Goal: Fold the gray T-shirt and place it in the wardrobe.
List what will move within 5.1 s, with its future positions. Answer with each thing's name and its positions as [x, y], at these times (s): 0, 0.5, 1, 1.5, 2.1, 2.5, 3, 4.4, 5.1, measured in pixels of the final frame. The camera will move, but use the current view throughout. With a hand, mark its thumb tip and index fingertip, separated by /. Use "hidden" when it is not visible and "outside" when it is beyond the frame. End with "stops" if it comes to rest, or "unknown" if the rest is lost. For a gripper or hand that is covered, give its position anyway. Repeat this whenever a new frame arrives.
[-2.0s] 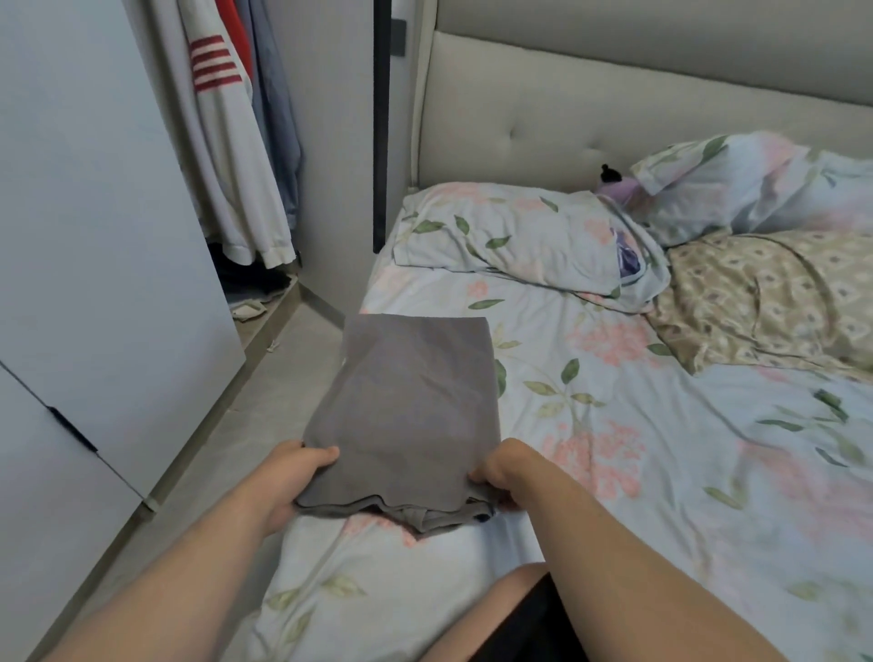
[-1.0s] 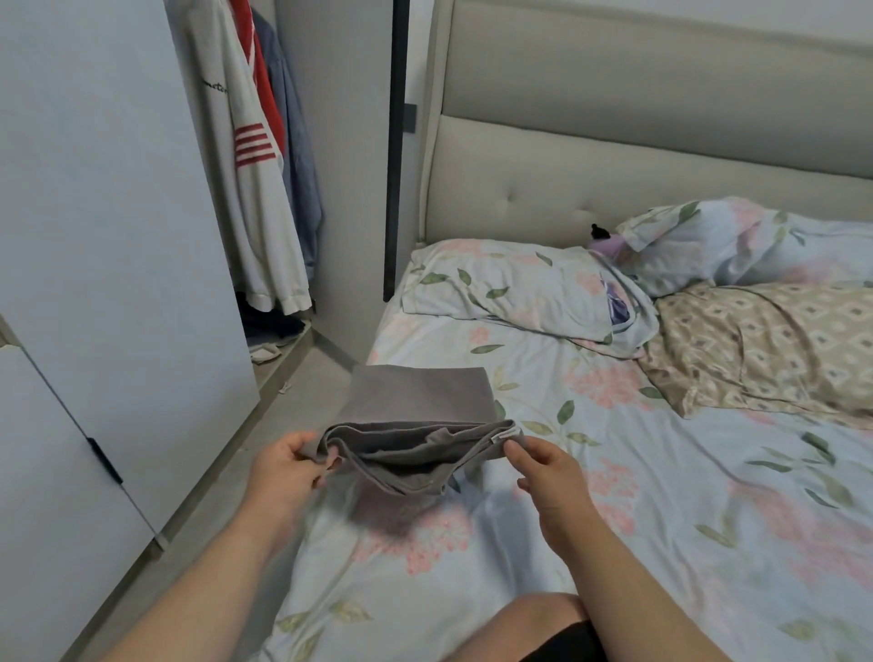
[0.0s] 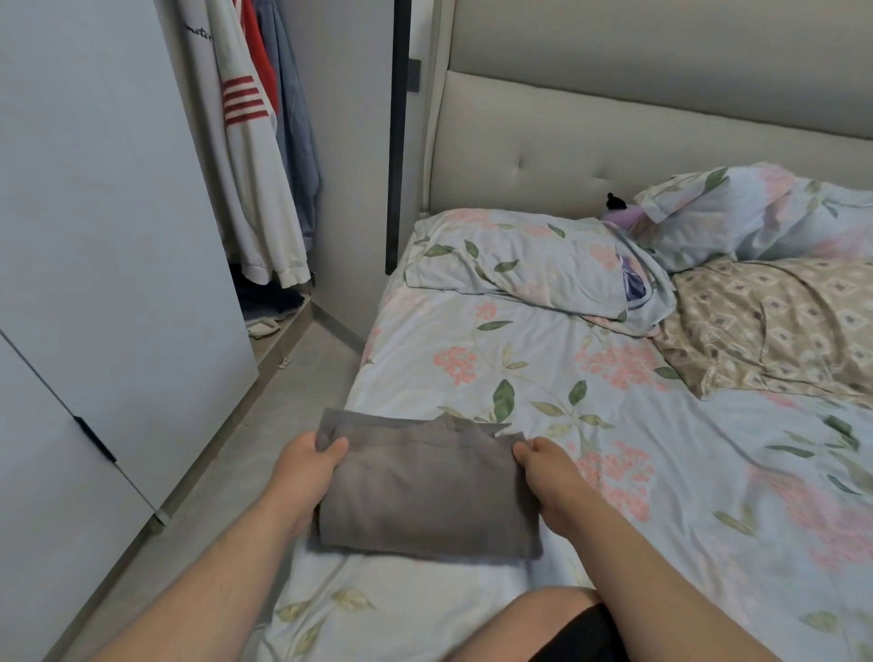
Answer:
gray T-shirt: [428, 486] [431, 478] [429, 473] [423, 474] [423, 474] [419, 472] [424, 472] [418, 454] [407, 434]
left hand: [345, 439]/[351, 444] [363, 460]/[360, 434] [359, 457]/[356, 421] [419, 465]/[412, 421] [405, 456]/[388, 417] [371, 481]/[329, 477] [367, 500]/[342, 511] [365, 422]/[372, 419] [362, 395]/[365, 401]
right hand: [516, 446]/[512, 462] [494, 458]/[498, 451] [515, 443]/[510, 441] [434, 440]/[434, 416] [438, 434]/[449, 408] [481, 460]/[496, 437] [490, 473]/[515, 467] [479, 407]/[479, 419] [479, 389]/[474, 400]

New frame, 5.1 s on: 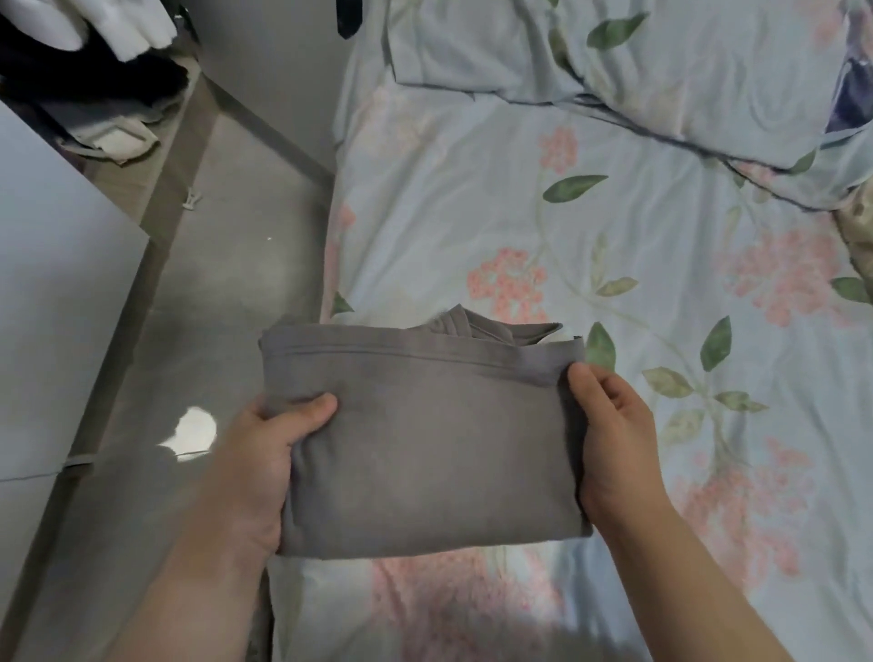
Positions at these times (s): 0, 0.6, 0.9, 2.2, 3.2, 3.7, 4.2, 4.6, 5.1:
gray T-shirt: [431, 442] [203, 324] hidden hidden hidden hidden hidden hidden hidden
left hand: [341, 406]/[347, 392] outside unknown
right hand: [567, 369]/[550, 378] [573, 205]/[538, 167] unknown

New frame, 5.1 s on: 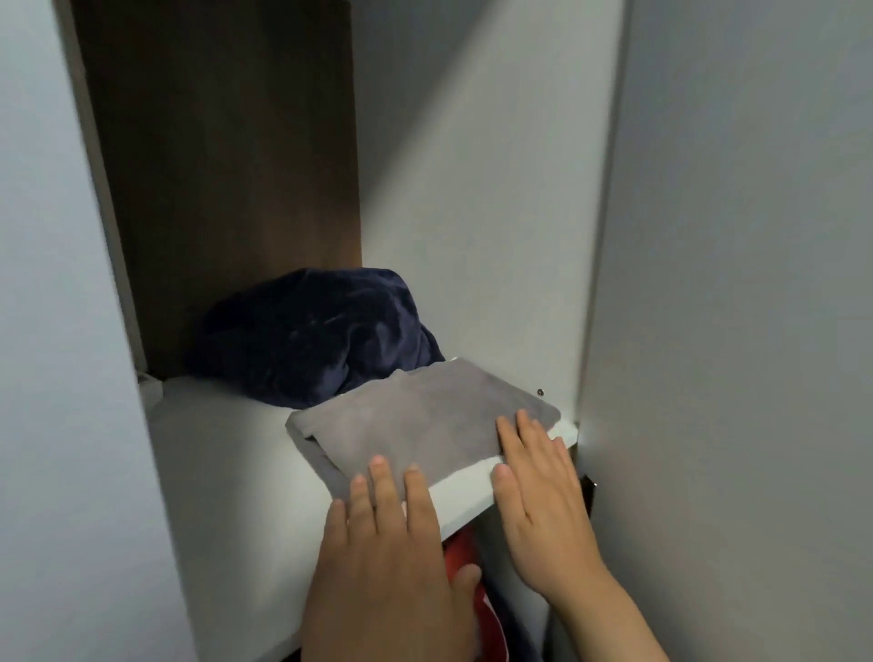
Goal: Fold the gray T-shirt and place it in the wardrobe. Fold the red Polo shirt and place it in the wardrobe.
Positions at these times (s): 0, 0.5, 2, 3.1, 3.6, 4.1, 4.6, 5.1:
left hand: [478, 544]/[409, 442] outside unknown
right hand: [499, 463]/[497, 414] outside unknown

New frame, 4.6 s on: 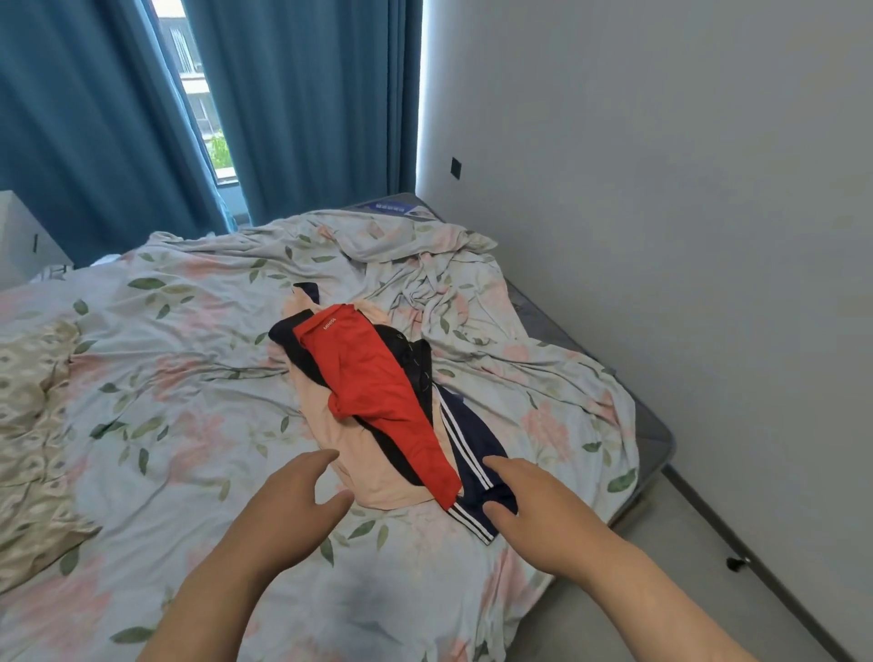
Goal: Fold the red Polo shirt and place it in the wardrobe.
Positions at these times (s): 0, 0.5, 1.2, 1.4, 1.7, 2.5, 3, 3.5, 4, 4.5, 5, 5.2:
red polo shirt: [374, 386] [374, 386] [380, 388] [387, 387] [379, 402] [315, 579] [171, 593] [165, 516] [135, 588] outside outside outside
left hand: [350, 486]/[337, 441] [388, 446]/[364, 423] [364, 402]/[362, 404] [358, 404]/[355, 404] [323, 420]/[316, 415] [204, 625]/[186, 600] outside unknown
right hand: [484, 495]/[478, 464] [446, 450]/[446, 444] [435, 438]/[437, 443] [449, 424]/[450, 427] [453, 424]/[446, 417] [329, 491]/[287, 492] [246, 389]/[223, 402] [174, 213]/[190, 238] [338, 374]/[358, 365] [208, 293]/[233, 317] outside outside

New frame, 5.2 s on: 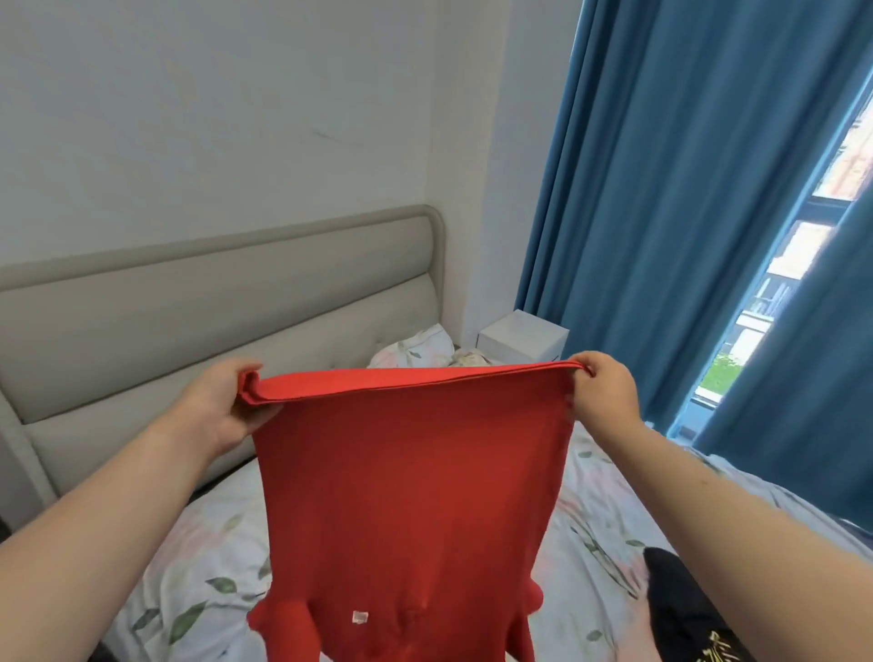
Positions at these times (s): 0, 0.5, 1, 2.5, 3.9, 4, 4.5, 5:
red polo shirt: [406, 512] [404, 470] [423, 599] [401, 589] outside outside outside outside
left hand: [259, 363]/[256, 373] [283, 432]/[289, 417] [353, 468]/[369, 463] [337, 498]/[332, 489] outside outside outside/[397, 642] [424, 613]/[408, 578]
right hand: [577, 374]/[559, 372] [579, 447]/[562, 440] [512, 500]/[514, 485] [506, 471]/[498, 477] outside outside outside/[510, 645] [480, 628]/[492, 599]

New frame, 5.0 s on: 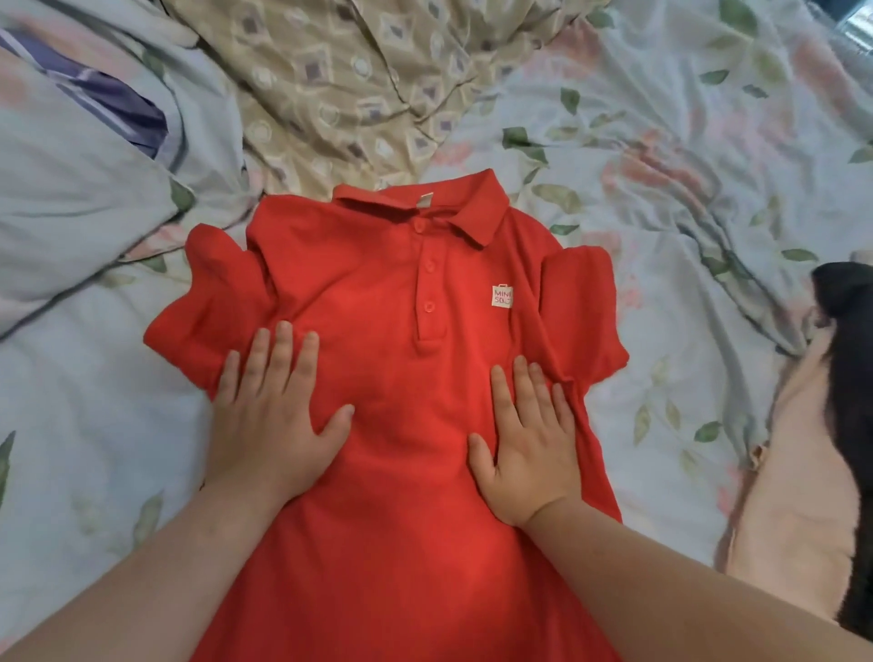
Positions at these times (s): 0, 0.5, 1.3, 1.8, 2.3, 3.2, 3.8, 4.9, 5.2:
red polo shirt: [406, 444] [406, 444] [351, 385] [333, 406] [352, 387] [377, 401] [401, 406] [426, 449] [402, 448]
left hand: [343, 413]/[304, 343] [340, 411]/[303, 344] [540, 339]/[516, 284] [548, 348]/[516, 292] [546, 267]/[556, 234] [636, 303]/[589, 243] [669, 280]/[648, 270] [446, 384]/[407, 345] [366, 418]/[354, 395]
right hand: [474, 433]/[500, 372] [469, 442]/[497, 376] [603, 284]/[600, 298] [625, 321]/[629, 333] [618, 298]/[628, 301] [680, 299]/[658, 280] [673, 267]/[669, 248] [569, 374]/[577, 346] [423, 364]/[397, 330]

